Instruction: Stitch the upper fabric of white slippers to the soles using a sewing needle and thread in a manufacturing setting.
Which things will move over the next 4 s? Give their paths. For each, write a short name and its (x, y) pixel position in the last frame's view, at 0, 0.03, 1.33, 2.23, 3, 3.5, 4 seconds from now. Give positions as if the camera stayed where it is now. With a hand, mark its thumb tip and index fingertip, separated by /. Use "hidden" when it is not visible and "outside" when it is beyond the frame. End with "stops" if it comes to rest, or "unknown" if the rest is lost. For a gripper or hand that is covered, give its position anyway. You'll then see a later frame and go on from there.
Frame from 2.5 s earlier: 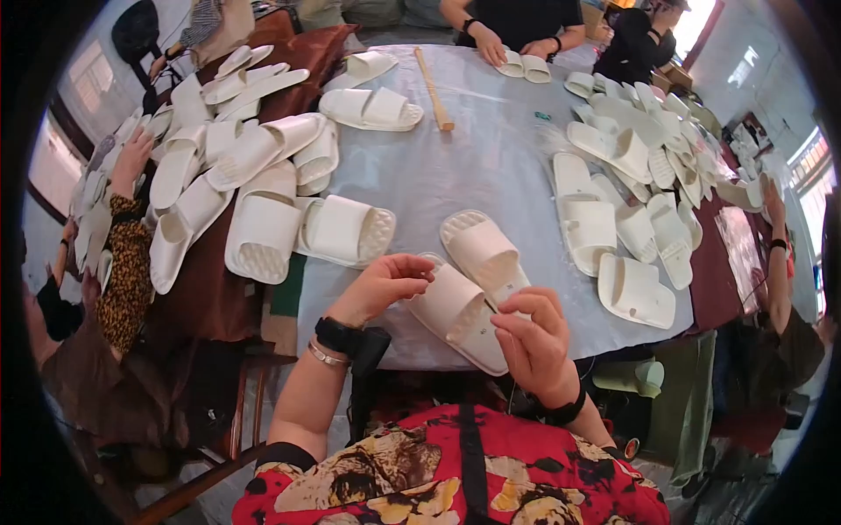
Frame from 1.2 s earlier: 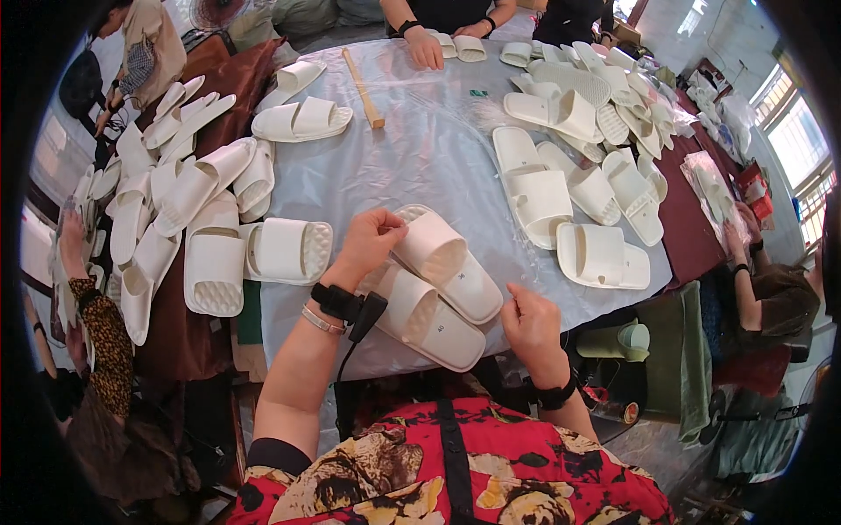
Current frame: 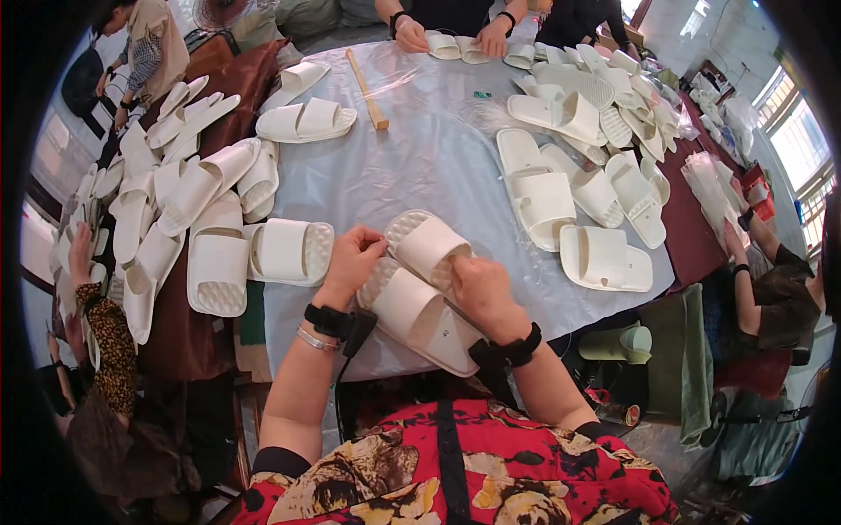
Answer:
thin clear plastic thread: (386, 245) (386, 245) (393, 263) (391, 269) stops
left hand: (383, 241)/(383, 239) (384, 242)/(384, 240) (386, 264)/(383, 259) (387, 268)/(383, 267) (388, 274)/(386, 271) (391, 276)/(394, 266) (385, 277)/(387, 268)
right hand: (455, 273)/(460, 276) (455, 272)/(460, 276) (407, 271)/(404, 262) (400, 277)/(410, 280) stops

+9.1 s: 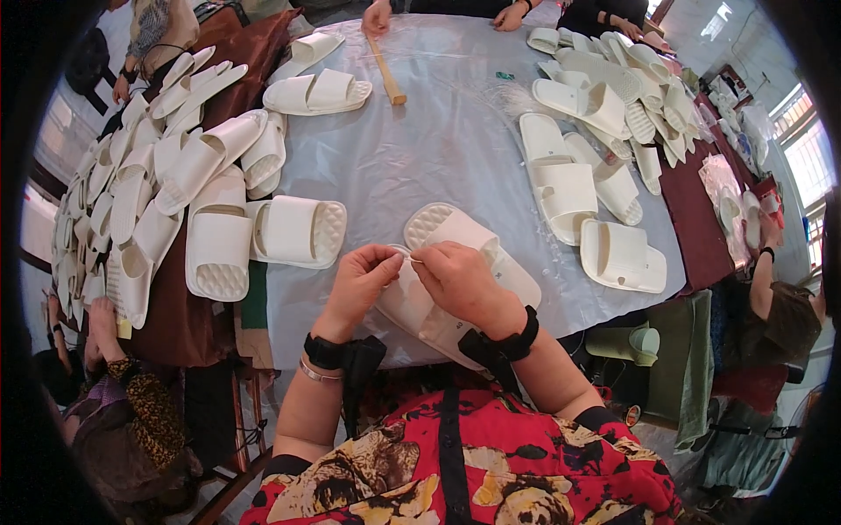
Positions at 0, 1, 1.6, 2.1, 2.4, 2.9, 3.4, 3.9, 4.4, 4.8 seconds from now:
white slipper: (427, 315) (427, 315) (551, 180) (639, 193) (646, 194) (652, 214) stops
white slipper: (473, 247) (473, 247) (616, 231) (656, 163) (673, 196) stops
white slipper: (293, 231) (293, 231) (293, 231) (293, 231) (305, 212) (307, 196) (426, 259) (451, 292) (454, 298) (458, 297)
white slipper: hidden hidden hidden hidden hidden hidden (317, 231) (322, 235) (396, 299) (394, 301)
left hand: (399, 258)/(403, 258) (405, 260)/(408, 262) (335, 257)/(339, 248) (284, 273)/(283, 262) (286, 239)/(276, 232) (322, 213)/(292, 201) (437, 273)/(428, 255) (294, 227)/(286, 202) (393, 269)/(403, 244) (442, 284)/(447, 232)
right hand: (419, 267)/(419, 261) (425, 268)/(420, 263) (681, 118)/(680, 108) (670, 182)/(671, 185) (621, 191)/(625, 195) (542, 238)/(543, 237) (501, 234)/(512, 214) (465, 271)/(466, 238) (456, 273)/(449, 244) (504, 210)/(496, 193)

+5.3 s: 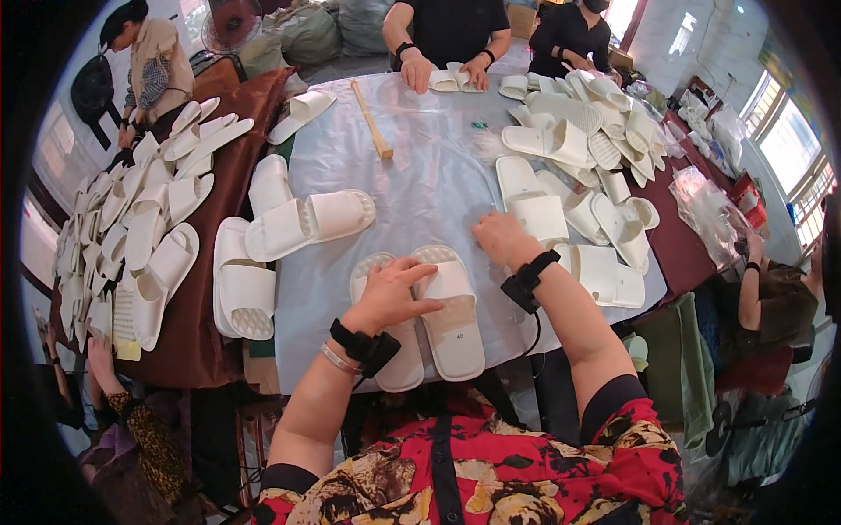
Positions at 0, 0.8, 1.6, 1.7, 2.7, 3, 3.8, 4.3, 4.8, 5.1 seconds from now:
white slipper: (449, 311) (444, 310) (447, 303) (446, 304) (469, 295) stops
white slipper: (388, 322) (384, 321) (386, 318) (385, 318) (410, 317) (410, 317) (416, 322) (425, 331) (427, 323) (432, 322)
thin clear plastic thread: hidden hidden hidden hidden (546, 157) (654, 220) (458, 327) (435, 335) (414, 342) (402, 346)
left hand: (439, 307)/(434, 271) (441, 308)/(435, 271) (444, 306)/(436, 270) (444, 306)/(436, 270) (499, 280)/(509, 256) (515, 255)/(516, 253) (391, 267)/(386, 246) (402, 306)/(398, 305) (397, 307)/(402, 309) (386, 294)/(390, 294)
right hand: (484, 237)/(484, 239) (477, 200)/(479, 198) (478, 237)/(480, 234) (477, 235)/(479, 233) (571, 173)/(571, 164) (700, 278)/(710, 259) (470, 338)/(477, 336) (425, 325)/(429, 322) (421, 327)/(425, 324) (436, 376)/(427, 366)

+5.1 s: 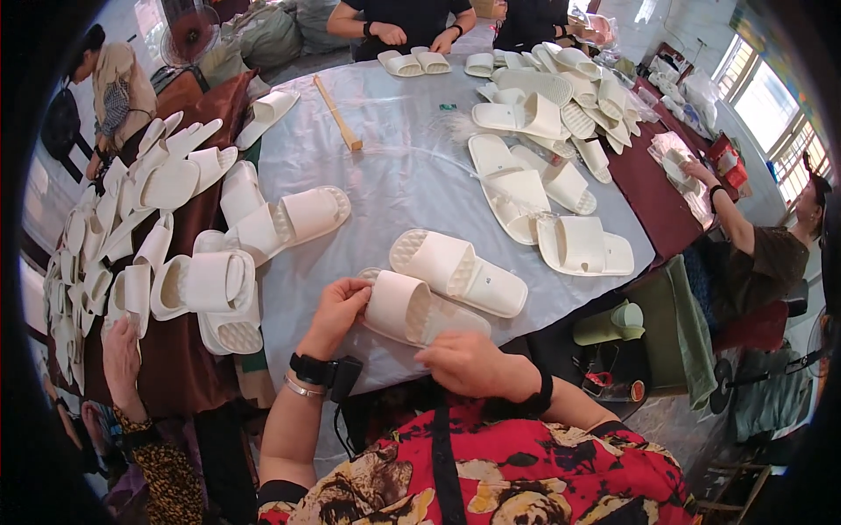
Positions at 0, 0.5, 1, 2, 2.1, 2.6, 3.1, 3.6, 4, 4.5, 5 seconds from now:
thin clear plastic thread: (394, 340) (401, 316) (509, 261) (395, 242) (396, 242) (406, 251) (397, 262) (391, 266) stops
left hand: (371, 289)/(375, 289) (369, 259)/(361, 252) (408, 246)/(404, 245) (392, 245)/(387, 242) (392, 244)/(388, 241) (406, 252)/(404, 253) (392, 263)/(394, 262) (373, 263)/(384, 261) (376, 266)/(385, 264) (376, 268)/(379, 266) (370, 263)/(382, 267)
right hand: (433, 366)/(422, 358) (421, 341)/(422, 331) (516, 266)/(516, 258) (457, 269)/(463, 272) (456, 269)/(463, 272) (457, 269)/(462, 270) (407, 267)/(404, 258) (408, 271)/(407, 267) stops

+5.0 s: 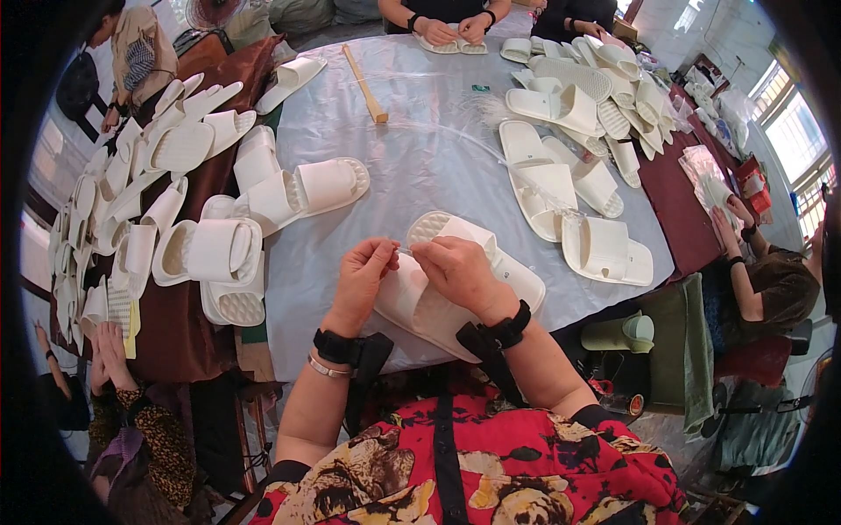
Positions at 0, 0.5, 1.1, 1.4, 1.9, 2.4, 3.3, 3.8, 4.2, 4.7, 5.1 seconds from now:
white slipper: (480, 256) (480, 256) (480, 256) (480, 256) (505, 221) (635, 133) (645, 173) stops
white slipper: (428, 311) (428, 311) (428, 311) (428, 311) (474, 270) (629, 165) (646, 206) stops
white slipper: (323, 186) (323, 186) (323, 186) (323, 186) (323, 186) (323, 186) (340, 183) (448, 234) (572, 247) (465, 228) (452, 280)
white slipper: (272, 203) (272, 203) (272, 203) (272, 203) (272, 203) (272, 203) (276, 201) (383, 221) (401, 245) (568, 290) (374, 256)
left hand: (386, 242)/(398, 248) (388, 243)/(400, 247) (399, 246)/(402, 251) (404, 250)/(406, 253) (349, 240)/(351, 235) (325, 254)/(326, 249) (316, 197)/(318, 196) (395, 244)/(407, 239) (380, 253)/(375, 239) (424, 325)/(435, 254) (354, 270)/(335, 239)
right hand: (420, 257)/(419, 251) (420, 259)/(420, 253) (423, 260)/(423, 257) (423, 263)/(424, 259) (501, 171)/(500, 157) (652, 178)/(660, 169) (513, 285)/(515, 280) (501, 274)/(503, 260) (627, 249)/(629, 239) (564, 256)/(564, 235) (469, 266)/(479, 235)

